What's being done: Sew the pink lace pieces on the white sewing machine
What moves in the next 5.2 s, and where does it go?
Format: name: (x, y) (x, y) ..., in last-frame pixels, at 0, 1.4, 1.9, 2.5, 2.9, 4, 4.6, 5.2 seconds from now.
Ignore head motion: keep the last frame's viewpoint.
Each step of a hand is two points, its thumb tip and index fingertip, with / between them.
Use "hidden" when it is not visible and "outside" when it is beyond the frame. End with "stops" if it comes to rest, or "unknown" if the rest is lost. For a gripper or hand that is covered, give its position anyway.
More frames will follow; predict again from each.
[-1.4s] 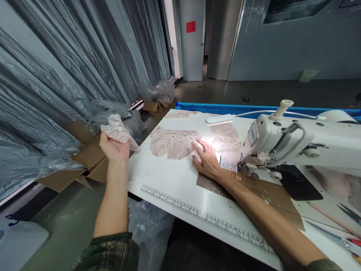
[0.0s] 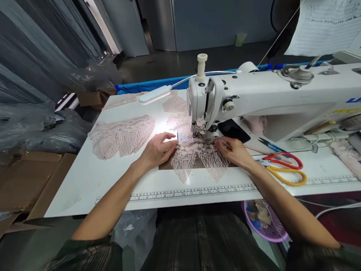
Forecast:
pink lace piece: (199, 157) (180, 161) (179, 161) (180, 161) (179, 162) (187, 162) stops
left hand: (176, 149)/(179, 144) (180, 156)/(174, 142) (179, 156)/(175, 142) (180, 156)/(173, 141) (178, 154)/(172, 141) (192, 152)/(194, 144) (190, 152)/(195, 142) (191, 152)/(195, 141)
right hand: (215, 142)/(214, 146) (197, 153)/(189, 145) (199, 152)/(191, 145) (201, 159)/(190, 157) (201, 162)/(190, 161) (203, 157)/(193, 153) stops

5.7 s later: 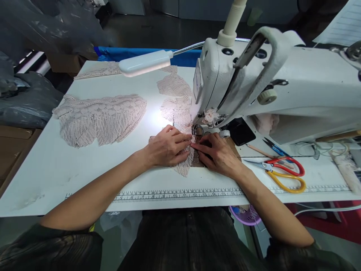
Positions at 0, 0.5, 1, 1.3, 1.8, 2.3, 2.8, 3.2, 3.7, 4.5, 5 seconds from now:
pink lace piece: (185, 156) (186, 150) (186, 148) (182, 141) (182, 137) (180, 136) (182, 131) (181, 131) (181, 132) (179, 124) (178, 126)
left hand: (190, 151)/(192, 146) (190, 147)/(192, 138) (190, 139)/(193, 132) (185, 127)/(184, 123) (186, 157)/(185, 152) (189, 153)/(184, 153) (185, 149)/(187, 150) (188, 154)/(189, 155) (186, 156)/(185, 157) (183, 162)/(186, 161) (185, 161)/(187, 156)
right hand: (199, 153)/(191, 146) (199, 148)/(191, 139) (198, 148)/(190, 140) (200, 148)/(192, 139) (207, 144)/(199, 139) (192, 161)/(193, 157) (196, 160)/(187, 154) (199, 161)/(188, 159) (201, 151)/(190, 145) (200, 153)/(190, 148) (199, 149)/(191, 142)

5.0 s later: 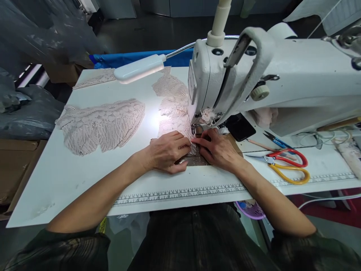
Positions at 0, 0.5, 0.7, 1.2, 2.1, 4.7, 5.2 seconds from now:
pink lace piece: (177, 126) (176, 125) (177, 125) (176, 123) (176, 117) (166, 136) (166, 134)
left hand: (187, 161)/(189, 155) (190, 157)/(191, 148) (190, 156)/(191, 146) (190, 153)/(191, 139) (191, 151)/(192, 134) (163, 129)/(161, 124) (161, 124)/(160, 126)
right hand: (200, 148)/(192, 141) (200, 146)/(192, 138) (200, 146)/(192, 138) (200, 146)/(192, 138) (208, 129)/(204, 133) unknown

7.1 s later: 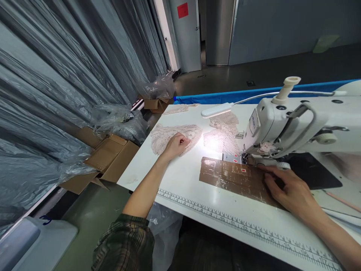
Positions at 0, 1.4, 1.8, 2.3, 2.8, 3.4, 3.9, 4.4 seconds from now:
pink lace piece: (217, 141) (217, 141) (217, 141) (217, 141) (224, 135) stops
pink lace piece: (186, 138) (220, 169) (244, 220) (244, 209) (244, 182) (249, 183) (233, 183) (228, 181)
left hand: (189, 142)/(187, 146) (223, 171)/(226, 158) (257, 227)/(259, 182) (221, 179)/(225, 167) (235, 153)/(235, 154) (232, 199)/(239, 182) (229, 159)/(227, 171) (230, 176)/(225, 161)
right hand: (268, 177)/(260, 169) (260, 188)/(251, 175) (251, 241)/(260, 244) (271, 208)/(259, 200) (268, 181)/(257, 171) (273, 176)/(267, 172) (243, 165)/(239, 165) (249, 182)/(238, 171)

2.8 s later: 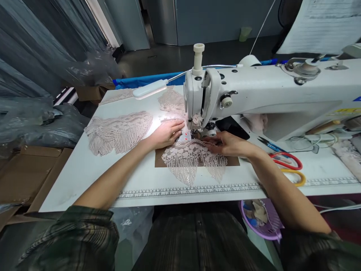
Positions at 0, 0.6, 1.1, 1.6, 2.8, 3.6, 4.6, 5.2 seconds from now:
pink lace piece: (193, 157) (196, 157) (180, 162) stops
left hand: (183, 134)/(184, 134) (183, 176)/(189, 158) (172, 141)/(177, 152) (179, 156)/(175, 143) (182, 160)/(174, 141) (177, 161)/(175, 143) (177, 160)/(174, 141) (179, 148)/(178, 144)
right hand: (209, 150)/(201, 144) (212, 145)/(209, 143) (184, 143)/(183, 144) (196, 156)/(188, 149) (196, 157)/(190, 151) (194, 152)/(187, 144) (199, 160)/(187, 158) (198, 161)/(186, 160)

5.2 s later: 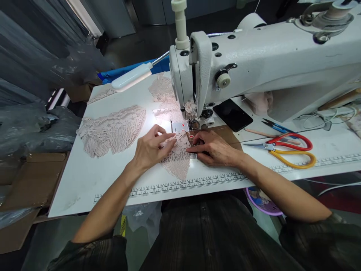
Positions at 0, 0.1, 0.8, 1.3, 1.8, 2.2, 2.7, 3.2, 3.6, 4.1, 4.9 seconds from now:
pink lace piece: (178, 154) (178, 155) (184, 152) (182, 151) (183, 151) (183, 151) (185, 148) (185, 144) (186, 143) (181, 136) (179, 133)
left hand: (176, 142)/(174, 137) (181, 145)/(183, 142) (187, 140)/(190, 134) (185, 138)/(189, 132) (187, 139)/(190, 133) (187, 139)/(190, 132) (187, 143)/(191, 137) (188, 138)/(190, 130) (187, 136)/(189, 127) (178, 122)/(177, 119) (185, 145)/(184, 147)
right hand: (198, 153)/(185, 152) (198, 153)/(185, 152) (199, 147)/(189, 145) (197, 146)/(188, 144) (199, 146)/(189, 144) (199, 146)/(188, 144) (199, 144)/(189, 143) (198, 139)/(187, 135) (198, 140)/(188, 135) (197, 141)/(188, 136) (204, 134)/(196, 133)

